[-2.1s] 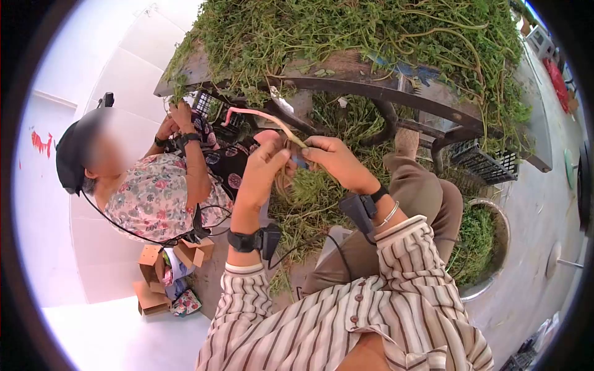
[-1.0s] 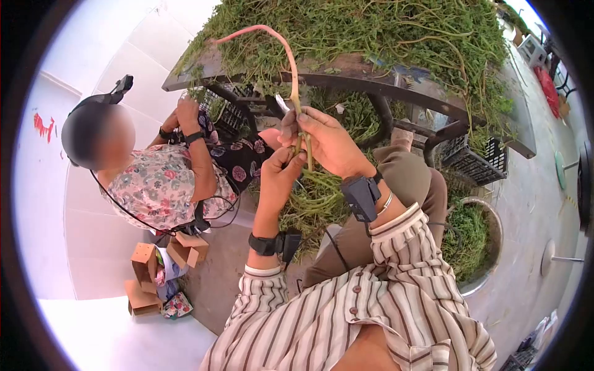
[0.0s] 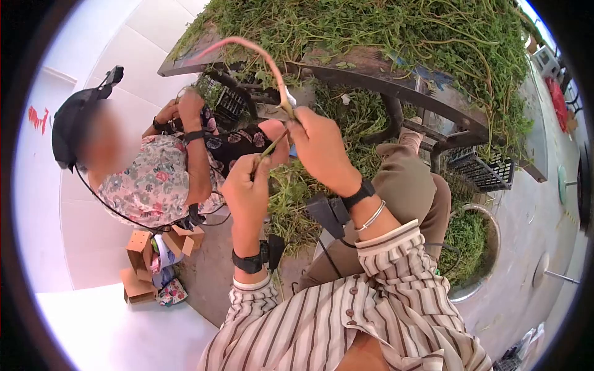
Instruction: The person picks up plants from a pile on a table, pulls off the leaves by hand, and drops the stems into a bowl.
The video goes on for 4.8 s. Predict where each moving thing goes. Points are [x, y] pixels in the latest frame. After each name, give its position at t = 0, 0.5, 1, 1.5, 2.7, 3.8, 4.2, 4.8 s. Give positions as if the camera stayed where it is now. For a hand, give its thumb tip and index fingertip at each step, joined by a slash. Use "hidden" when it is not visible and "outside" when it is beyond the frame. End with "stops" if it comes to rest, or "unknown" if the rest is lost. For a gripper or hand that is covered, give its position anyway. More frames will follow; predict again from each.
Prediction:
bunch of green plant stems: [274, 156] [285, 171] [226, 192] [252, 156] [298, 122] [309, 125] [306, 118] [286, 125]
curved pink root stalk: [258, 49] [265, 76] [286, 61] hidden hidden hidden hidden hidden
left hand: [263, 161]/[259, 162] [281, 179]/[278, 178] [209, 169]/[217, 167] [248, 125]/[255, 125] [279, 141]/[278, 130] [285, 140]/[286, 137] [253, 123]/[257, 120] [186, 163]/[194, 160]
right hand: [293, 124]/[300, 127] [302, 127]/[310, 129] [304, 126]/[307, 134] [280, 139]/[277, 130] [289, 125]/[282, 126] [304, 112]/[294, 115] [299, 114]/[291, 121] [290, 125]/[289, 118]

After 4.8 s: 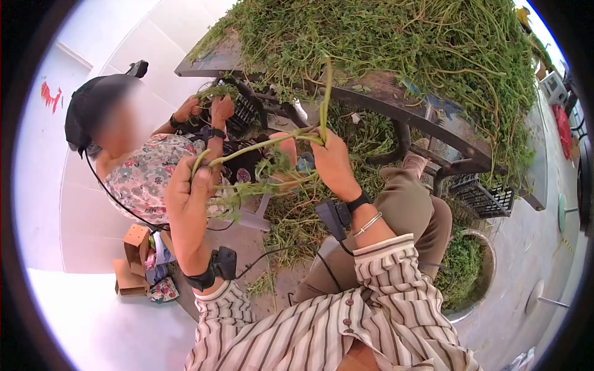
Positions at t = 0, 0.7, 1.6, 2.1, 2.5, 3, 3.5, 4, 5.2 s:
bunch of green plant stems: [302, 141] [342, 135] [330, 139] [317, 147] [323, 143] [324, 140] [331, 138] stops
left hand: [204, 166]/[211, 165] [164, 169]/[169, 163] [286, 141]/[289, 134] [288, 135]/[293, 130] [292, 137]/[297, 132] [296, 150]/[304, 156] [293, 166]/[290, 153] [296, 172]/[299, 167] [295, 175]/[300, 165]
right hand: [305, 141]/[304, 134] [329, 128]/[323, 137] [319, 129]/[313, 136] [298, 149]/[297, 148] [305, 142]/[304, 143] [311, 138]/[309, 145] [325, 129]/[320, 134] [332, 127]/[326, 131] [340, 126]/[333, 129]

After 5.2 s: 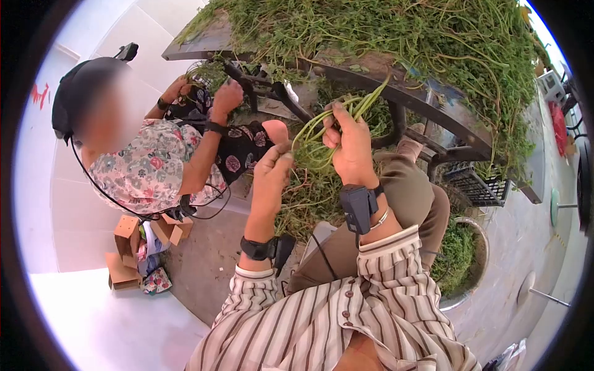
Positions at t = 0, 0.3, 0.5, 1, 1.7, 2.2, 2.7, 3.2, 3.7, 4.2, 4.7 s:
bunch of green plant stems: [332, 121] [334, 121] [335, 120] [339, 121] [322, 123] [316, 129] [333, 125] stops
left hand: [290, 157]/[295, 147] [297, 153]/[302, 151] [279, 160]/[282, 158] [244, 167]/[251, 170] [285, 138]/[295, 139] [280, 136]/[287, 137] [241, 147]/[247, 151] [274, 148]/[279, 139] [277, 145]/[280, 135] [283, 165]/[284, 161] [279, 164]/[282, 165]
right hand: [339, 105]/[332, 109] [338, 106]/[331, 109] [337, 106]/[330, 110] [346, 103]/[340, 107] [305, 121]/[297, 130] [302, 119]/[298, 133] [337, 103]/[328, 117] [344, 103]/[334, 114] stops

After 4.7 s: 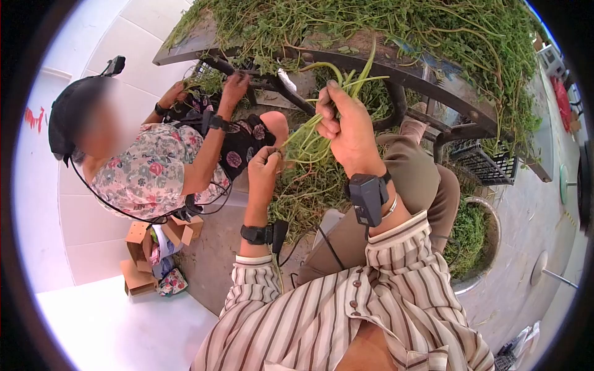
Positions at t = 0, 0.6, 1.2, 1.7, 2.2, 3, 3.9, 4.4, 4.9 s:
handful of plucked green leaves: hidden hidden [261, 166] [275, 138] [273, 135] hidden hidden hidden hidden
left hand: [277, 156]/[280, 157] [273, 171]/[276, 175] [252, 149]/[258, 154] [272, 119]/[275, 107] [270, 115]/[266, 99] [267, 137]/[272, 138] [298, 155]/[295, 145] [291, 164]/[293, 161] [287, 173]/[292, 173]
right hand: [334, 85]/[325, 99] [339, 86]/[332, 99] [354, 80]/[344, 91] [348, 81]/[338, 92] unknown

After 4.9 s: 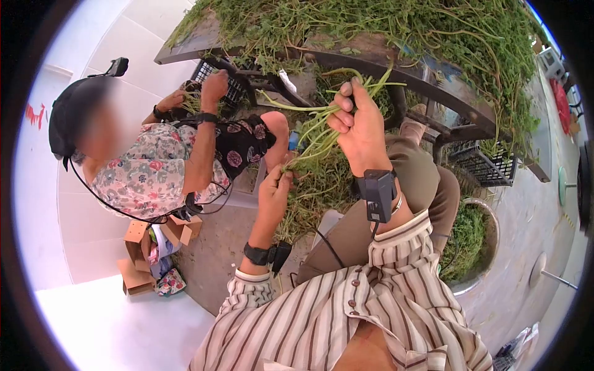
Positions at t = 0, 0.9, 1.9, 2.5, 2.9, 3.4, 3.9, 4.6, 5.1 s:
bunch of green plant stems: [334, 113] [331, 113] [331, 113] [328, 116] [335, 109] [339, 103] [337, 106] [325, 115] [316, 128]
handful of plucked green leaves: hidden hidden hidden hidden [264, 193] [291, 149] [297, 155] [289, 162] [284, 167]
left hand: [288, 173]/[293, 173] [284, 169]/[291, 169] [295, 176]/[295, 170] [296, 179]/[300, 179] [257, 174]/[262, 181] [301, 142]/[303, 138] [306, 152]/[306, 149] [312, 140]/[311, 138] [293, 166]/[293, 160]
right hand: [357, 82]/[348, 93] [354, 81]/[345, 92] [352, 82]/[343, 93] [343, 87]/[334, 99] [356, 79]/[347, 89] [356, 75]/[348, 86] [356, 76]/[347, 87] [340, 85]/[332, 97] [320, 103]/[314, 120]

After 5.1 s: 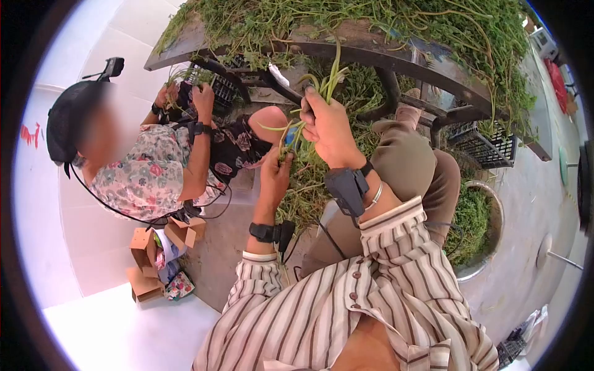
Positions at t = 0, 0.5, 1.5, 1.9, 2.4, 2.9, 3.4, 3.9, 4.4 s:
bunch of green plant stems: [310, 116] [346, 92] [289, 122] [290, 118] [293, 114] [302, 109] [311, 105] [332, 105] [309, 111]
handful of plucked green leaves: [281, 158] [265, 191] hidden hidden [270, 144] [259, 158] [247, 172] [540, 147] hidden
left hand: [290, 157]/[290, 150] [277, 191]/[276, 190] [291, 144]/[288, 145] [276, 139]/[281, 145] [271, 141]/[271, 139] [281, 144]/[283, 139] [245, 143]/[250, 135] [497, 224]/[512, 136] [234, 129]/[242, 116]
right hand: [311, 90]/[306, 107] [373, 56]/[361, 69] [277, 128]/[272, 126] [278, 125]/[275, 126] [278, 120]/[273, 122] [291, 105]/[287, 121] [298, 102]/[298, 120] [326, 121]/[310, 119] [322, 82]/[315, 94]

